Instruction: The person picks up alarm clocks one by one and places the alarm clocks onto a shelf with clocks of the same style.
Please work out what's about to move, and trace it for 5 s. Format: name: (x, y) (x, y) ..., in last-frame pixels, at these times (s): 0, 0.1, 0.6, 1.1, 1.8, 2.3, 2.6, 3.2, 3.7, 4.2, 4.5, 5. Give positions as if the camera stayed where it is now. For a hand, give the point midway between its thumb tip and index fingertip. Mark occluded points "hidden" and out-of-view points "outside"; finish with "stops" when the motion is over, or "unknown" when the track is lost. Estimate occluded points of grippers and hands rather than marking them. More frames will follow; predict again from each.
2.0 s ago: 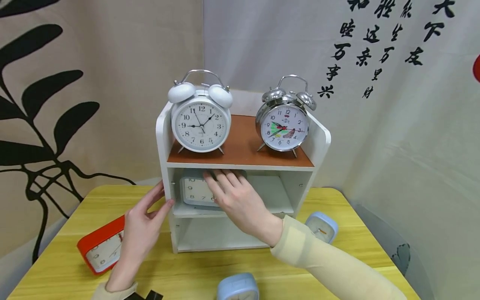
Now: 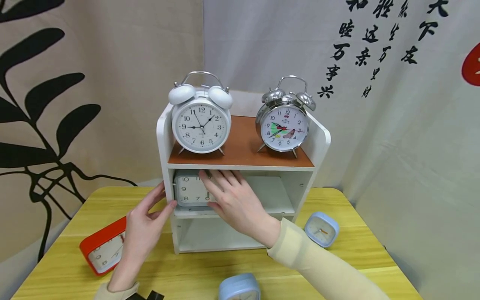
left hand: (168, 191) (168, 191) (165, 189) (157, 187) (134, 199) (116, 213) (111, 220) (101, 228) (103, 232) (102, 234) stops
right hand: (199, 189) (201, 190) (214, 200) (269, 198) (307, 197) (300, 196) (298, 196) (296, 198) stops

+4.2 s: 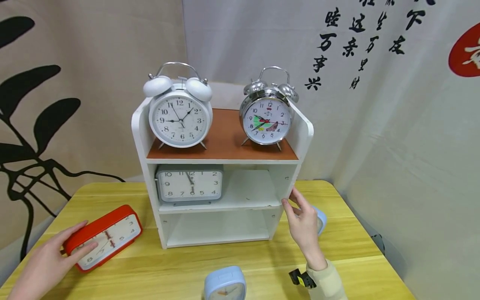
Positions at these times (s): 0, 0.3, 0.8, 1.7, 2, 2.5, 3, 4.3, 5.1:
red rectangular alarm clock: (103, 238) (103, 239) (103, 237) (94, 243) (107, 244) (141, 243) (172, 235) (228, 211) (240, 199)
left hand: (86, 231) (86, 232) (87, 234) (67, 242) (82, 244) (120, 245) (152, 235) (213, 210) (227, 195)

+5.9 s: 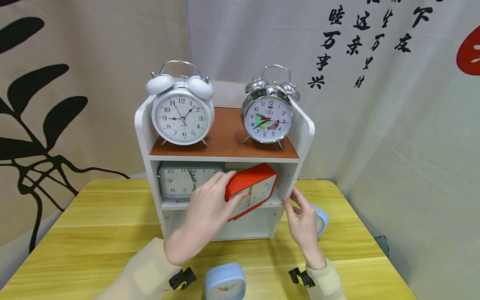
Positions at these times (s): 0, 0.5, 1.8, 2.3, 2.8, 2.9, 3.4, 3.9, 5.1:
red rectangular alarm clock: (250, 192) (254, 190) (258, 186) (259, 185) (258, 183) stops
left hand: (237, 183) (244, 180) (252, 180) (251, 179) (248, 175) (248, 175) (250, 174) (250, 174) (262, 185)

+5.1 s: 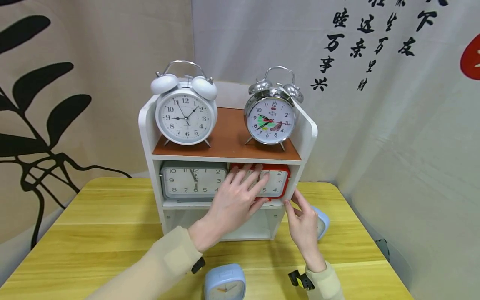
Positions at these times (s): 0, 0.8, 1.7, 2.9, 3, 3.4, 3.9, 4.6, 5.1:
small light blue alarm clock: (225, 284) (225, 284) (225, 284) (225, 284) (225, 284) (225, 286) (219, 278) (204, 255) (198, 237)
left hand: (264, 186) (254, 225) (234, 255) (225, 275) (226, 273) (222, 275) (218, 272) (201, 249) (194, 233)

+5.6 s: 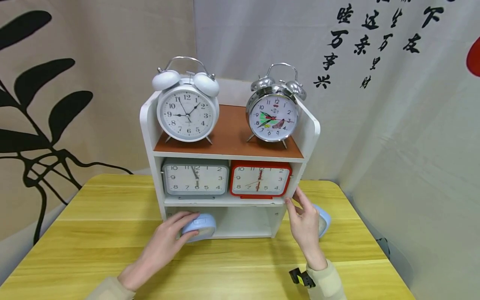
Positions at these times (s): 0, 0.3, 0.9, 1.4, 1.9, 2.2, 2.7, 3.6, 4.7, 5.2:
left hand: (195, 223) (194, 220) (195, 217) (195, 216) (195, 214) (196, 214) (197, 214) (199, 221) (153, 200) (155, 189)
right hand: (285, 190) (285, 190) (285, 190) (284, 191) (285, 190) (285, 190) (285, 190) (285, 190) (303, 200) (312, 207)

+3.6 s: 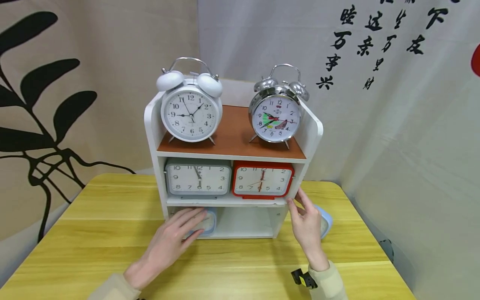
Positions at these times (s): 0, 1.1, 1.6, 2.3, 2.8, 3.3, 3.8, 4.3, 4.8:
small light blue alarm clock: (317, 222) (317, 222) (317, 222) (315, 222) (314, 222) (314, 224) (313, 228) (307, 234) (298, 242)
left hand: (201, 221) (156, 199) (157, 188) stops
right hand: (287, 191) (305, 200) (314, 207) (314, 212) (314, 214) (312, 216) (310, 223) (305, 231) (295, 241)

